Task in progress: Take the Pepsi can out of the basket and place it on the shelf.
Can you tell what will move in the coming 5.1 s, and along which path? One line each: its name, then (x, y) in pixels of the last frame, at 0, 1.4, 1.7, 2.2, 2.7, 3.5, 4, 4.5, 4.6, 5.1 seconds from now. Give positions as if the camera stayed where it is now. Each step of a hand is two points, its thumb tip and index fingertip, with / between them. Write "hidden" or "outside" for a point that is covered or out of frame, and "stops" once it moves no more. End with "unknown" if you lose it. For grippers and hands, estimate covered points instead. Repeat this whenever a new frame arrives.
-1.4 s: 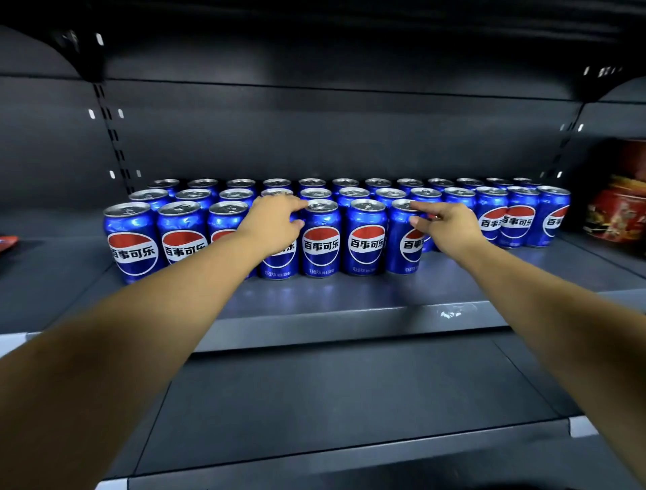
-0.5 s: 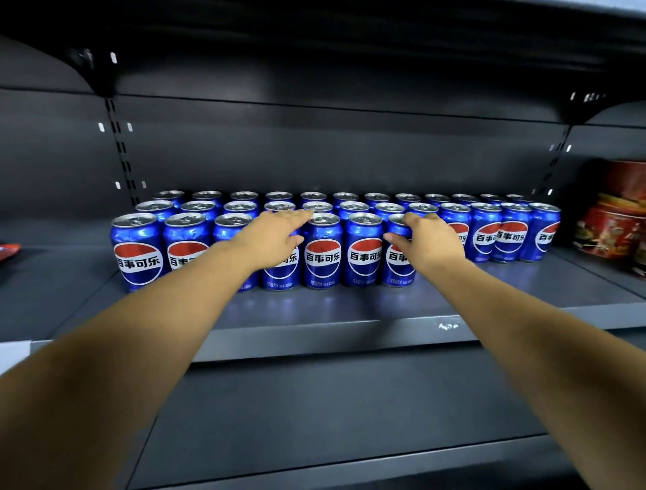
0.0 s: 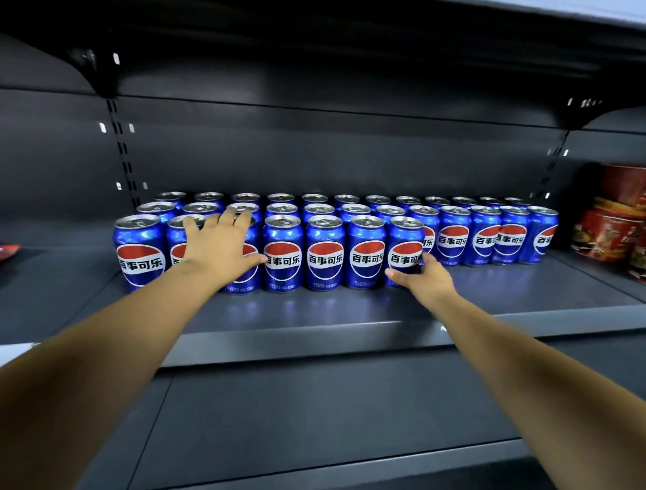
left hand: (268, 252)/(247, 204) (146, 296)/(144, 270) (188, 280)/(117, 241) (192, 277)/(115, 240) (180, 274)/(133, 237) (251, 311)/(184, 263) (292, 357)/(249, 284) (400, 425)/(352, 333) (429, 431)/(379, 339) (636, 401)/(579, 340)
right hand: (386, 271)/(406, 256) (387, 277)/(413, 260) (387, 276)/(411, 261) (387, 277)/(413, 262) (380, 272)/(422, 234) (418, 292)/(434, 263) (481, 363)/(499, 293) (610, 462)/(616, 363) (642, 463)/(641, 364) outside

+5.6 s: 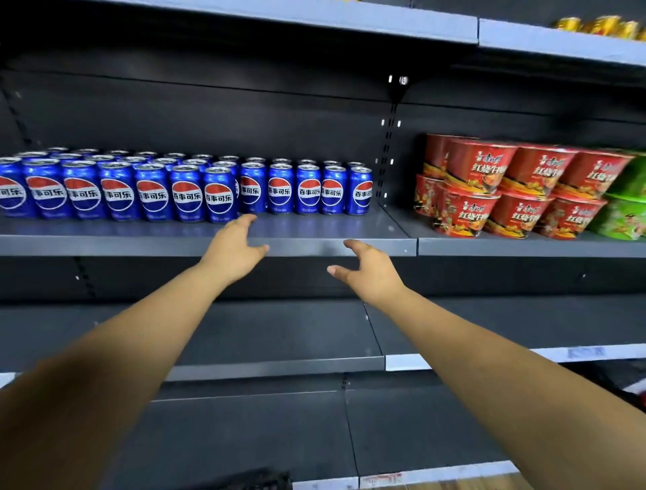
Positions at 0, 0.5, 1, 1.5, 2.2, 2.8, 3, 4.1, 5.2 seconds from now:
left hand: (267, 243)/(252, 211) (228, 200)/(229, 170) (256, 172)/(252, 158) (249, 187)/(254, 170) (261, 185)/(247, 170) (263, 182)/(245, 169) (263, 184)/(245, 171) (284, 178)/(288, 163) (316, 170)/(321, 155)
right hand: (329, 264)/(346, 237) (295, 226)/(308, 210) (291, 171)/(295, 163) (270, 174)/(289, 168) (276, 175)/(279, 167) (272, 171)/(280, 171) (271, 172)/(278, 169) (305, 161)/(306, 157) (350, 169)/(354, 155)

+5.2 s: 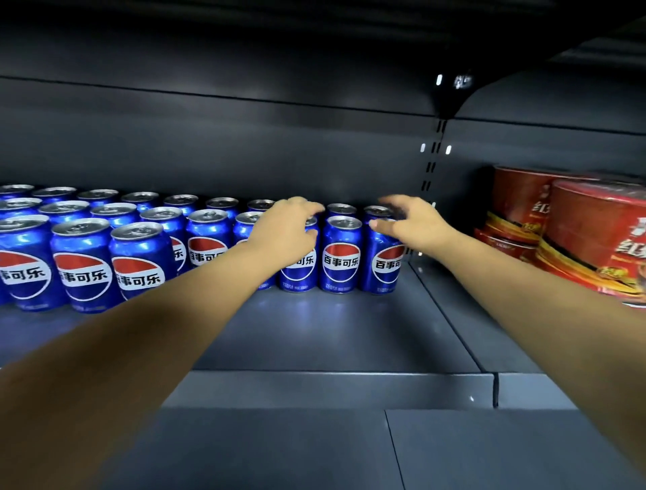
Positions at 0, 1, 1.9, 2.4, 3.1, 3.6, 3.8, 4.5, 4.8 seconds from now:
left hand: (311, 226)/(320, 199) (347, 236)/(356, 202) (353, 293)/(381, 263) (352, 280)/(370, 250) (163, 271)/(160, 212) (192, 255)/(193, 200) (259, 257)/(270, 206) (334, 252)/(328, 208) (343, 245)/(338, 208)
right hand: (368, 224)/(375, 198) (366, 231)/(374, 216) (411, 228)/(370, 243) (414, 230)/(389, 248) (396, 247)/(391, 251) (403, 243)/(400, 248) (412, 230)/(411, 240) (403, 226)/(379, 239) (402, 214)/(374, 232)

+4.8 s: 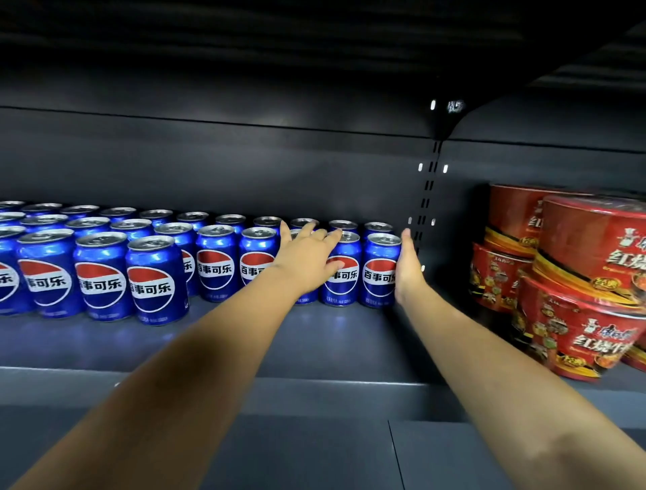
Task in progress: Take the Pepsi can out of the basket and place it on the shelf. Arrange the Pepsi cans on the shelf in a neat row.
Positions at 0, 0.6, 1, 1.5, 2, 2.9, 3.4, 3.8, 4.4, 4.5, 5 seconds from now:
left hand: (343, 258)/(339, 223) (317, 260)/(316, 219) (228, 288)/(237, 240) (45, 408)/(70, 332) outside outside outside outside outside outside outside
right hand: (402, 230)/(375, 247) (404, 239)/(402, 236) (356, 287)/(361, 256) (252, 382)/(261, 324) outside/(163, 446) outside outside outside outside outside outside

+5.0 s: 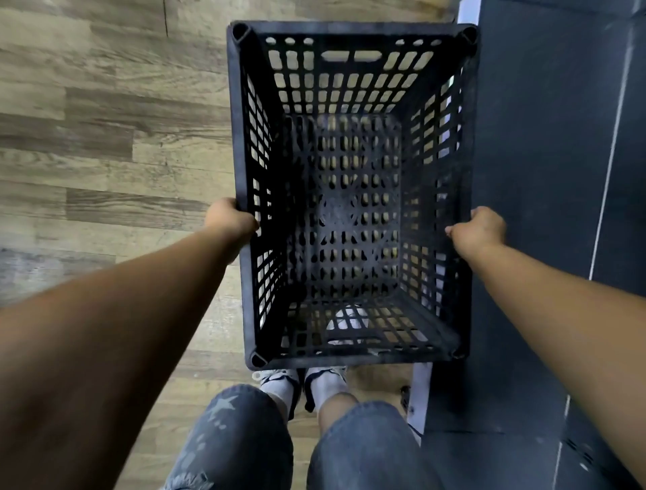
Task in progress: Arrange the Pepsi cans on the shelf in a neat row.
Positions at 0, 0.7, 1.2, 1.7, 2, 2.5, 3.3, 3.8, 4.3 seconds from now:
left hand: (251, 225)/(253, 213) outside/(26, 60) unknown
right hand: (454, 226)/(466, 220) (594, 119)/outside unknown

